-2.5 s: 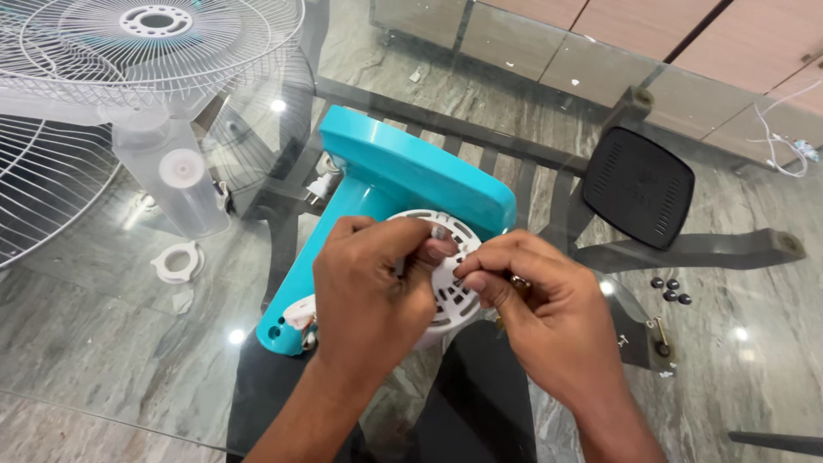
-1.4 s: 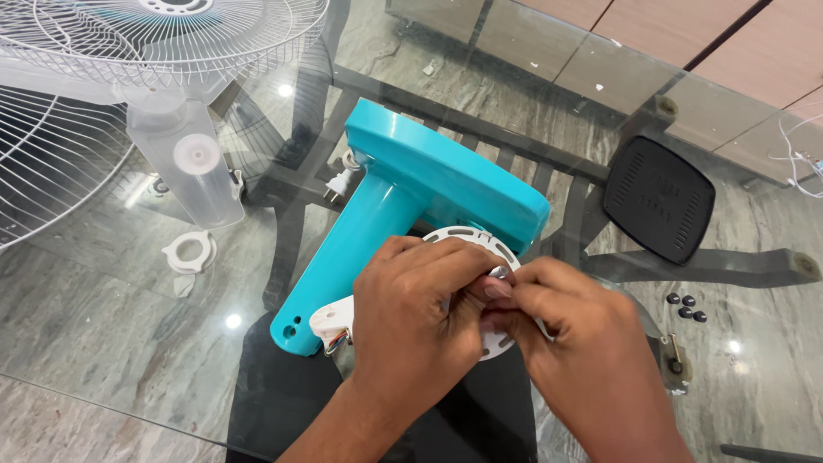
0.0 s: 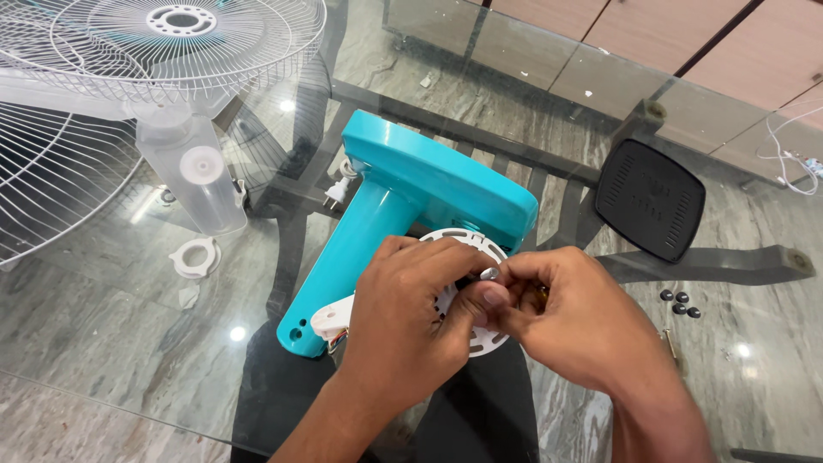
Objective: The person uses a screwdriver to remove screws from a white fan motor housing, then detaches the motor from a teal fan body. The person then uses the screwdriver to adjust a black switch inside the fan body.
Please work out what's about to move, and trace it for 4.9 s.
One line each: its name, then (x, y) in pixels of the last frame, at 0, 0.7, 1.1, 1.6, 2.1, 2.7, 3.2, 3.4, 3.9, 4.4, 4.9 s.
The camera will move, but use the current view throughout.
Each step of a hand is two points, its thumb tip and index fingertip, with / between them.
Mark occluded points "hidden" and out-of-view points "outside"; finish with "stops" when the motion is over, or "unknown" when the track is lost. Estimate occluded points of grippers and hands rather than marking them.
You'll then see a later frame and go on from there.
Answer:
yellow-handled screwdriver: (540, 293) (589, 352) (590, 326) (595, 324) (606, 310) (540, 313) (513, 309) (506, 315) (503, 312) (504, 304) (497, 304)
left hand: (494, 288)/(490, 279) (498, 287)/(489, 278) (486, 287)/(488, 290) (471, 286)/(483, 289) (467, 275)/(477, 289) (463, 285)/(478, 275) (465, 286)/(477, 286) (466, 282)/(474, 286) (463, 286)/(475, 287) (471, 286)/(480, 287) (473, 285)/(478, 288)
right hand: (474, 307)/(493, 324) (613, 324)/(625, 255) (671, 299)/(673, 257) (653, 296)/(621, 237) (616, 312)/(626, 285) (547, 321)/(579, 264) (498, 323)/(531, 267) (532, 323)/(512, 281) (489, 332)/(515, 283) (477, 314)/(517, 257) (483, 315)/(495, 260)

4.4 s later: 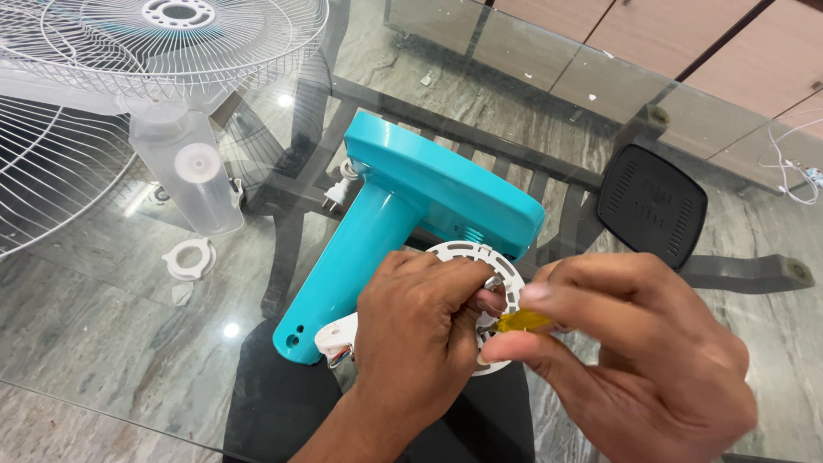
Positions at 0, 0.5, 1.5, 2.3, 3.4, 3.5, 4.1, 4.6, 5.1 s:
yellow-handled screwdriver: (521, 322) (514, 322) (537, 332) (524, 325) (530, 391) (529, 393) (659, 357) (581, 369) (588, 353)
white fan motor housing: (463, 307) (461, 308) (467, 311) (468, 314) (469, 311) (469, 311) (471, 313) (473, 317) (479, 329)
left hand: (482, 296)/(491, 298) (483, 296)/(488, 298) (479, 306)/(492, 308) (495, 303)/(498, 310) (474, 305)/(491, 306) (477, 302)/(490, 307) (482, 303)/(494, 299) (476, 307)/(497, 305) (494, 328)/(508, 334)
right hand: (491, 330)/(536, 272) (497, 331)/(513, 276) (504, 347)/(560, 286) (499, 339)/(547, 278) (492, 396)/(495, 342) (487, 394)/(495, 343) (703, 359)/(669, 330) (582, 378)/(583, 337) (590, 351)/(600, 309)

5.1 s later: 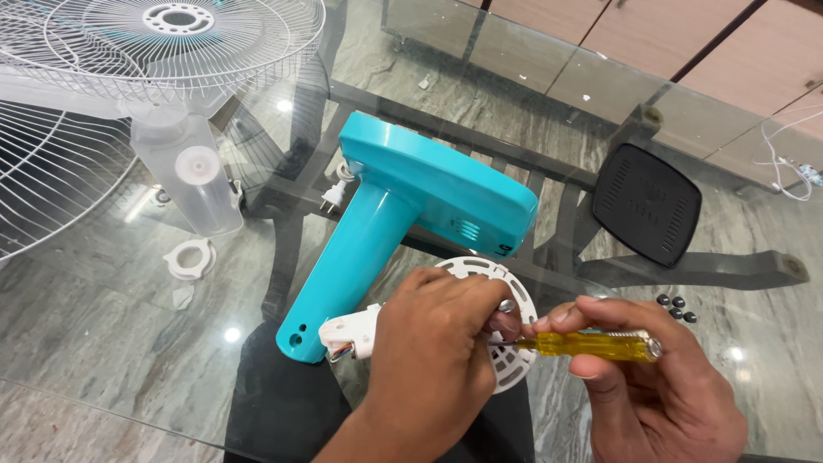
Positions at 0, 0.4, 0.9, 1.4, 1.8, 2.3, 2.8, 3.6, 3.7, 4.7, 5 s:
yellow-handled screwdriver: (579, 345) (589, 361) (563, 365) (566, 368) (540, 367) (555, 365) (528, 366) (540, 353) (536, 353) (536, 350) (547, 342)
right hand: (580, 343)/(590, 302) (586, 372)/(596, 314) (542, 378)/(561, 320) (550, 384)/(566, 324) (528, 384)/(554, 336) (557, 395)/(584, 343) (551, 378)/(556, 341) (576, 357)/(573, 329) (557, 353)/(559, 326) (556, 350)/(561, 322) (533, 364)/(573, 317)

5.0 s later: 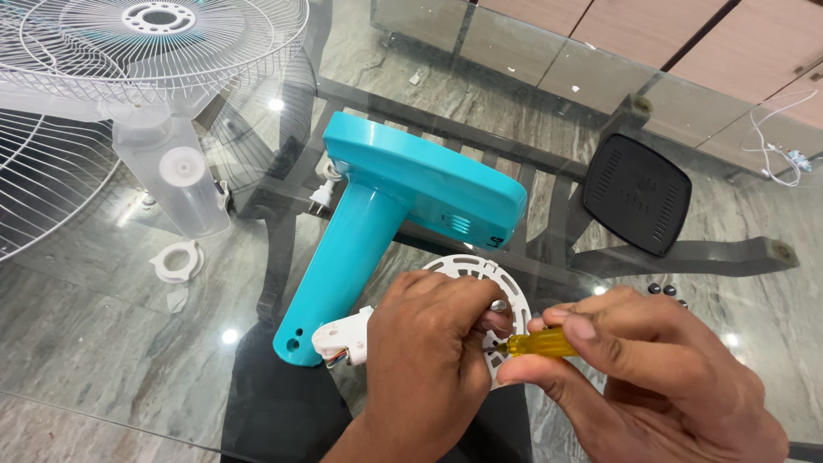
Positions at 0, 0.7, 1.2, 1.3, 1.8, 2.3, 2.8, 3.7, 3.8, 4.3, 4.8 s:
yellow-handled screwdriver: (538, 343) (535, 352) (544, 340) (532, 346) (541, 339) (539, 343) (541, 352) (600, 317) (600, 321) (583, 334) (568, 342)
right hand: (524, 366)/(564, 317) (554, 352)/(562, 345) (525, 369)/(585, 295) (523, 366)/(551, 308) (518, 354)/(576, 306) (549, 359)/(590, 323) (516, 373)/(584, 268) (622, 298)/(649, 254) (634, 299)/(667, 257) (559, 329)/(627, 273) (530, 349)/(606, 282)

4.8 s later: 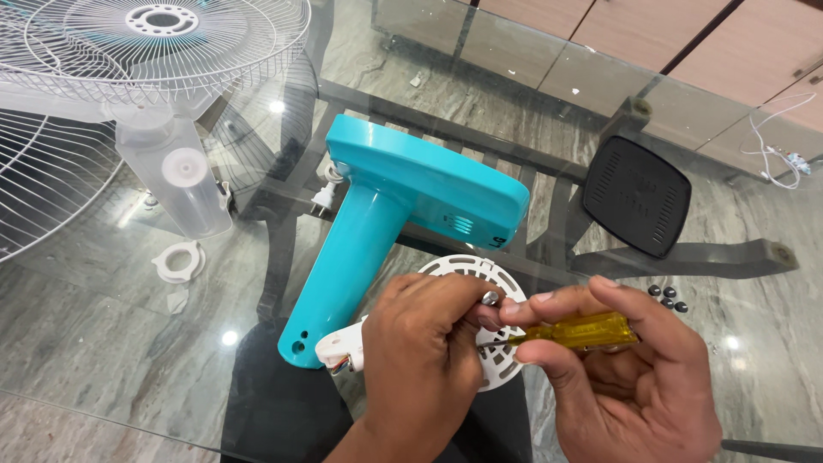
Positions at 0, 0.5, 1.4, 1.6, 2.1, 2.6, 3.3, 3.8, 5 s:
yellow-handled screwdriver: (566, 334) (549, 340) (547, 355) (538, 357) (540, 374) (573, 344) (561, 345) (557, 345) (558, 353)
left hand: (472, 312)/(492, 303) (469, 324)/(482, 320) (484, 329)/(505, 323) (485, 330)/(506, 318) (494, 334)/(512, 317) (482, 328)/(506, 316) (480, 330)/(505, 317) (478, 329)/(502, 320) (474, 320)/(499, 310)
right hand: (529, 342)/(602, 275) (556, 357)/(585, 274) (570, 343)/(558, 323) (549, 352)/(546, 321) (534, 382)/(549, 343) (566, 335)/(594, 295) (542, 354)/(575, 300) (531, 346)/(550, 301) (573, 345)/(579, 305)

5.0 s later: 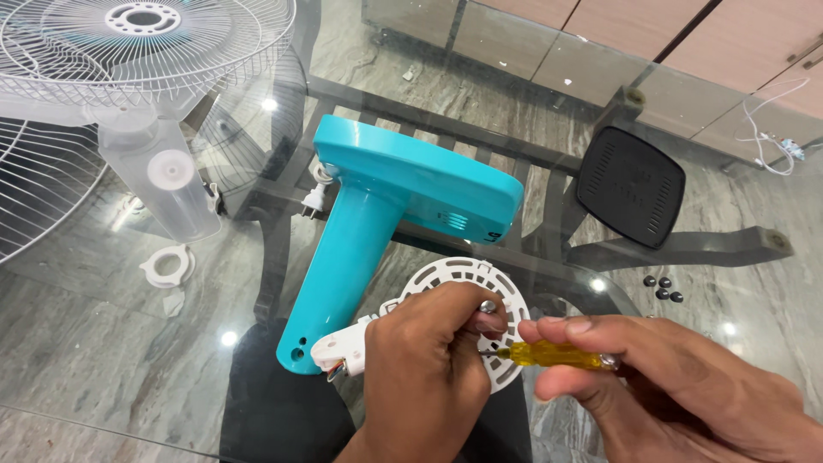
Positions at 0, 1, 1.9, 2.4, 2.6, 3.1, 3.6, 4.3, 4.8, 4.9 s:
yellow-handled screwdriver: (550, 355) (690, 438) (665, 384) (637, 361) (632, 354) (612, 320) (585, 297) (566, 316) (539, 333) (537, 336)
white fan motor housing: (463, 327) (464, 335) (450, 338) (452, 346) (457, 335) (473, 330) (478, 334) (474, 330) stops
small metal screw: hidden (480, 364) (465, 368) (465, 377) (470, 366) (478, 365) (489, 364) hidden hidden hidden
small metal screw: hidden (613, 342) (613, 342) (607, 340) (605, 340) (573, 298) (508, 278) (502, 308) hidden hidden
left hand: (466, 322)/(490, 311) (510, 444)/(435, 310) (456, 404)/(422, 345) (448, 406)/(425, 344) (461, 404)/(424, 329) (498, 370)/(424, 252) (492, 295)/(479, 272) (504, 328)/(487, 311) (510, 342)/(482, 310) (511, 343)/(482, 309)
right hand: (566, 346)/(570, 306) (652, 378)/(637, 368) (625, 365)/(636, 346) (607, 343)/(615, 334) (606, 343)/(613, 339) (575, 308)/(579, 300) (522, 287)/(517, 273) (514, 319)/(495, 297) (522, 337)/(489, 311) (520, 336)/(488, 312)

